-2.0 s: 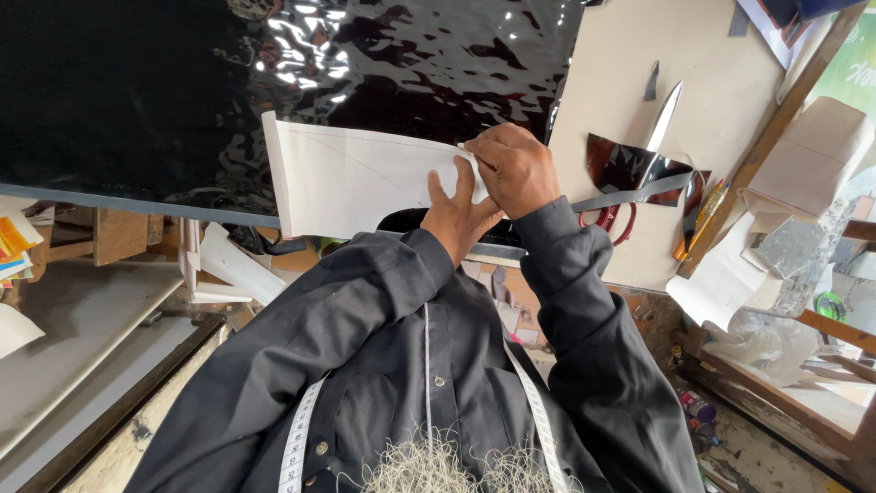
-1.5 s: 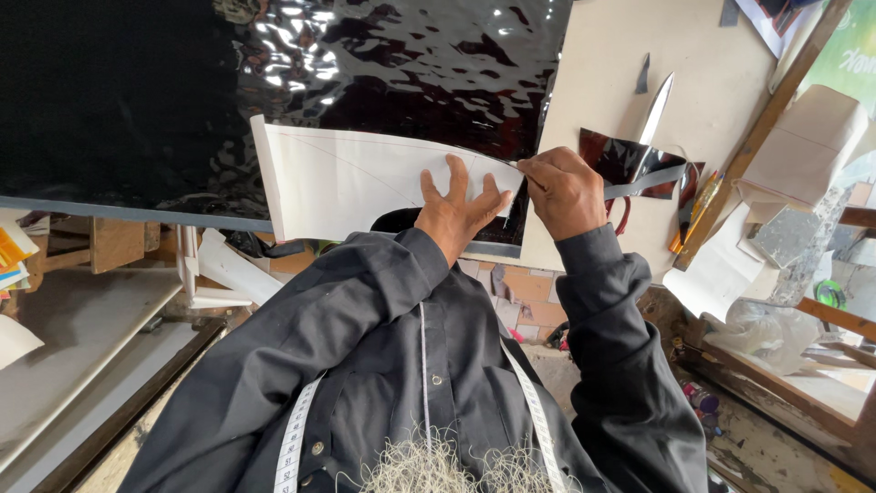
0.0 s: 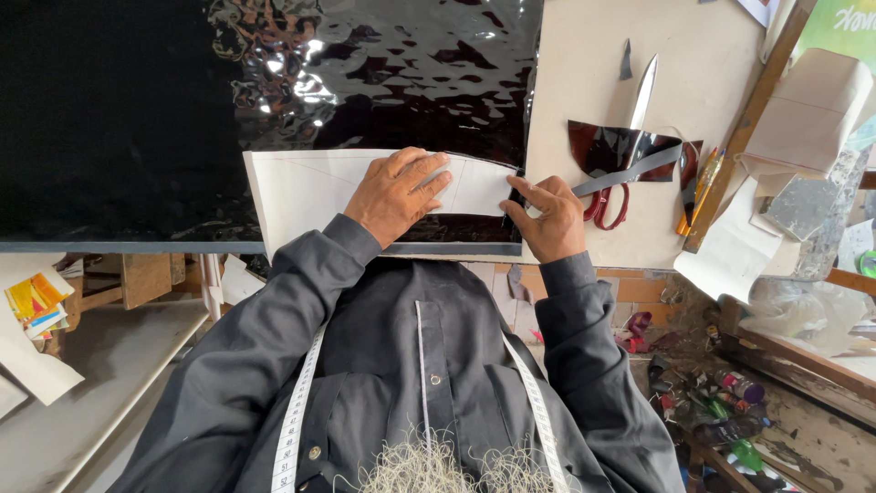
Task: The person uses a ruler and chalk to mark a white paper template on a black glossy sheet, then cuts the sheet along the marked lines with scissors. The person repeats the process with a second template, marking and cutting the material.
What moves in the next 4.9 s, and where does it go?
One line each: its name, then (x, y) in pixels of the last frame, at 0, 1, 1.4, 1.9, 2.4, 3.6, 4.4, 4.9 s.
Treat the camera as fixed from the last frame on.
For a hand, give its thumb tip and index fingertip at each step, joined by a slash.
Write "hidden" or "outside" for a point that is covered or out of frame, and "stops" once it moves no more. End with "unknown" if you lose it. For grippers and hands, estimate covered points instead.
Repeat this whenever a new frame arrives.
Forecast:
white paper template: (367, 189) (368, 188) (369, 188) (369, 189) (371, 188) (371, 177) (363, 172) (358, 171)
white marking chalk: hidden hidden hidden hidden hidden (561, 202) (452, 213) (457, 216)
left hand: (437, 208)/(448, 178) (437, 209)/(448, 177) (437, 210)/(448, 176) (438, 210)/(449, 176) (439, 209)/(450, 175) (432, 184)/(482, 189) (420, 177)/(480, 189) (425, 181)/(478, 191)
right hand: (503, 206)/(512, 176) (503, 207)/(512, 177) (505, 208)/(514, 178) (504, 208)/(514, 179) (507, 208)/(516, 178) (545, 192)/(547, 171) (465, 221)/(454, 211) (476, 226)/(462, 215)

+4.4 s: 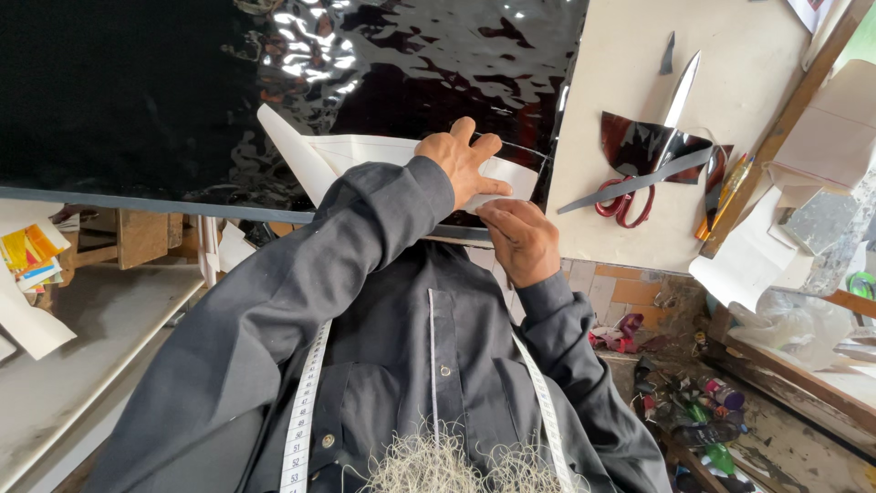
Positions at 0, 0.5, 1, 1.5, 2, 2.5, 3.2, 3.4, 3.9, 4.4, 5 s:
white paper template: (386, 157) (381, 157) (380, 162) (371, 171) (373, 172) (371, 172) (372, 173) (371, 171) (372, 172) (381, 162) (381, 165)
white marking chalk: (478, 211) (482, 215) (549, 209) (487, 144) (487, 138) (502, 130) (495, 137) (497, 136) (493, 126) (486, 220) (483, 211)
left hand: (445, 169)/(505, 187) (450, 173)/(503, 189) (453, 188)/(502, 186) (449, 204)/(498, 180) (446, 206)/(498, 180) (448, 202)/(499, 180) (448, 201)/(498, 179) (449, 202)/(499, 179) (451, 199)/(500, 177) (444, 186)/(499, 179) (456, 195)/(505, 172)
right hand: (490, 221)/(481, 209) (500, 226)/(488, 214) (557, 216)/(559, 209) (496, 149)/(496, 139) (496, 138)/(499, 125) (508, 128)/(511, 116) (494, 139)/(504, 130) (500, 133)/(499, 126) (498, 119)/(496, 120) (488, 221)/(489, 214) (476, 214)/(481, 204)

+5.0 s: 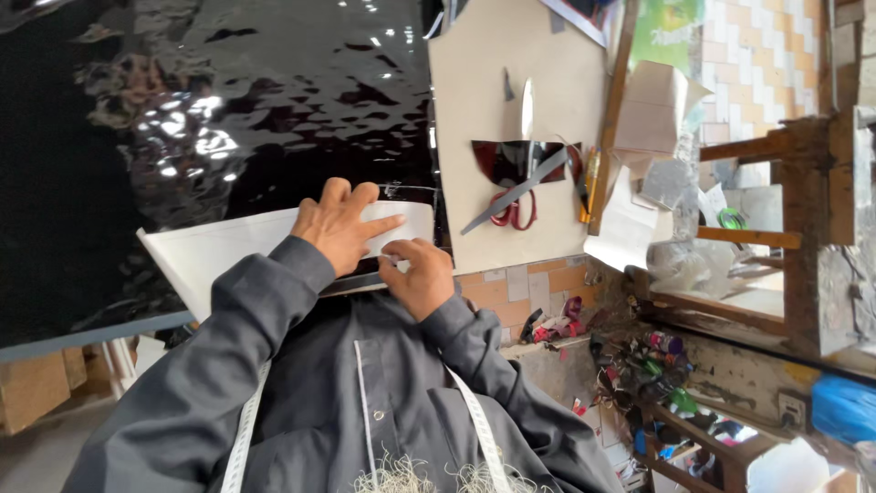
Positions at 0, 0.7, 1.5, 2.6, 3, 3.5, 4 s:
white paper template: (281, 242) (320, 252) (350, 263) (332, 266) (323, 261) (292, 178) (295, 167)
white marking chalk: (389, 257) (525, 259) hidden hidden hidden hidden hidden
steel ruler: (557, 22) (557, 22) (560, 58) (555, 72) (547, 75) (580, 181) (437, 270)
left hand: (362, 250)/(399, 218) (388, 258)/(405, 221) (398, 264)/(416, 233) (388, 265)/(407, 233) (384, 259)/(404, 229) (354, 179)/(367, 145) (428, 265)/(436, 206)
right hand: (383, 262)/(385, 252) (530, 251)/(523, 247) (559, 60)/(572, 62) (546, 119)/(574, 114) (542, 114)/(566, 115) (581, 238)/(583, 248) (425, 361)/(427, 379)

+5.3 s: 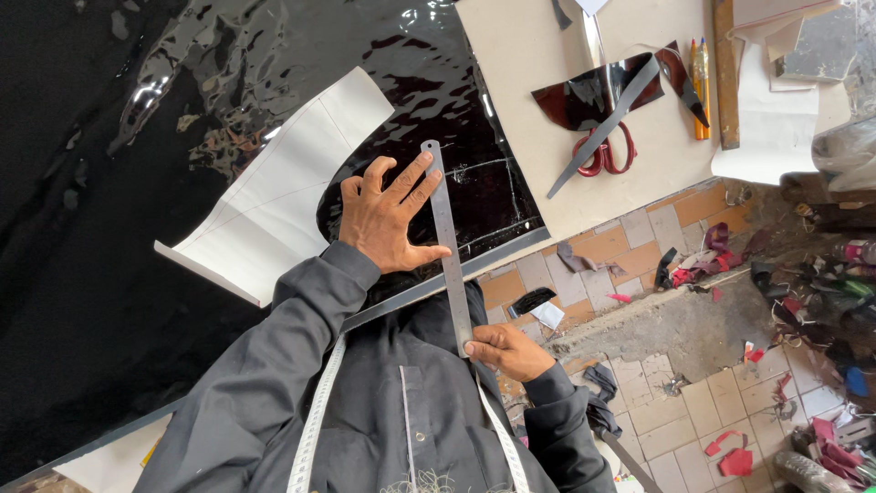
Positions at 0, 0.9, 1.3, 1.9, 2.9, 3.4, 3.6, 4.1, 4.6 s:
white paper template: (281, 178) (281, 178) (281, 178) (281, 178) (281, 178) (309, 195) (354, 216) (382, 261) (373, 250)
white marking chalk: hidden hidden (479, 190) (455, 180) hidden hidden hidden hidden hidden
steel ruler: (449, 249) (444, 253) (435, 253) (433, 255) (451, 263) (630, 120) (620, 88) (600, 89) (600, 89)
left hand: (445, 260)/(435, 176) (442, 257)/(437, 177) (439, 262)/(433, 182) (442, 262)/(433, 180) (448, 268)/(440, 186) (381, 221)/(339, 175) (422, 247)/(383, 198) (439, 306)/(415, 250) (367, 281)/(351, 248)
right hand: (467, 347)/(479, 364) (550, 150)/(564, 113) (482, 199)/(484, 182) (455, 185)/(460, 170) (481, 337)/(483, 328) (625, 216)/(639, 213) (632, 180)/(661, 148) (486, 233)/(504, 184) (490, 220)/(508, 190)

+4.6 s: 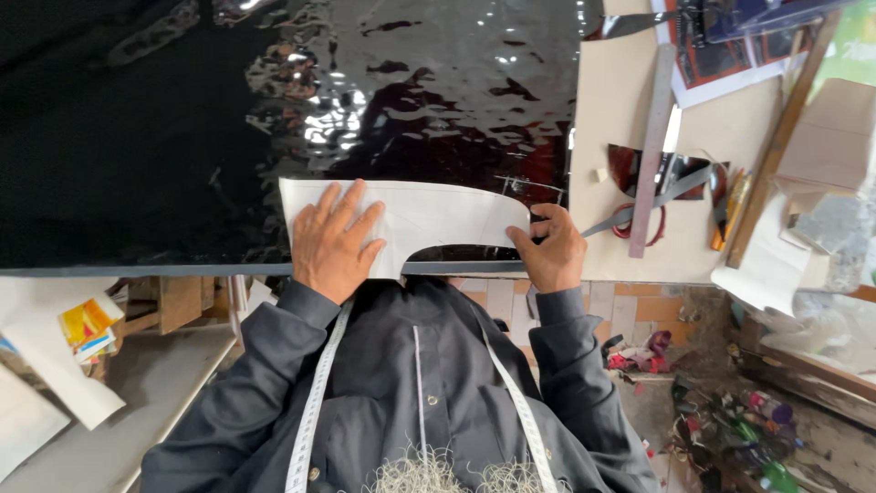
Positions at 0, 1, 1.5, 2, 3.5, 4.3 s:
left hand: (379, 246)/(377, 209) (378, 246)/(371, 205) (378, 243)/(370, 203) (379, 243)/(369, 200) (381, 242)/(371, 201) (390, 228)/(351, 205)
right hand: (511, 233)/(536, 214) (514, 233)/(540, 221) (514, 229)/(542, 220) (517, 220)/(546, 212) (520, 219)/(549, 212) (489, 224)/(486, 217)

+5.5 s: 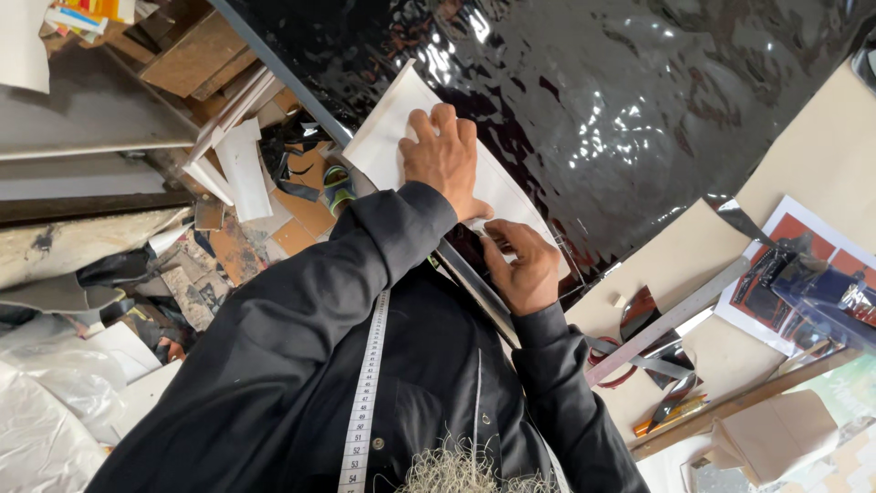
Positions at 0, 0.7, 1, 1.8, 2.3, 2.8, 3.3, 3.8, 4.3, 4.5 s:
white paper template: (449, 167) (455, 167) (457, 165) (458, 163) (459, 165) (456, 181) (456, 181) (456, 185) (449, 194) (439, 188)
white marking chalk: (482, 229) (487, 236) (509, 256) (488, 235) (539, 277) (522, 239) (583, 270) (565, 289) (549, 307) (542, 305)
left hand: (483, 210)/(449, 132) (489, 211)/(454, 130) (490, 209)/(454, 129) (493, 206)/(457, 125) (493, 205)/(454, 123) (489, 227)/(439, 138) (487, 226)/(439, 136) (481, 224)/(434, 136) (431, 191)/(426, 138) (412, 182)/(418, 131)
right hand: (487, 241)/(491, 228) (488, 243)/(489, 232) (510, 261)/(512, 250) (488, 242)/(491, 230) (542, 277)/(547, 265) (526, 244)/(533, 232) (582, 279)/(594, 262) (584, 292)/(581, 284) (531, 283)/(538, 298) (524, 281)/(532, 297)

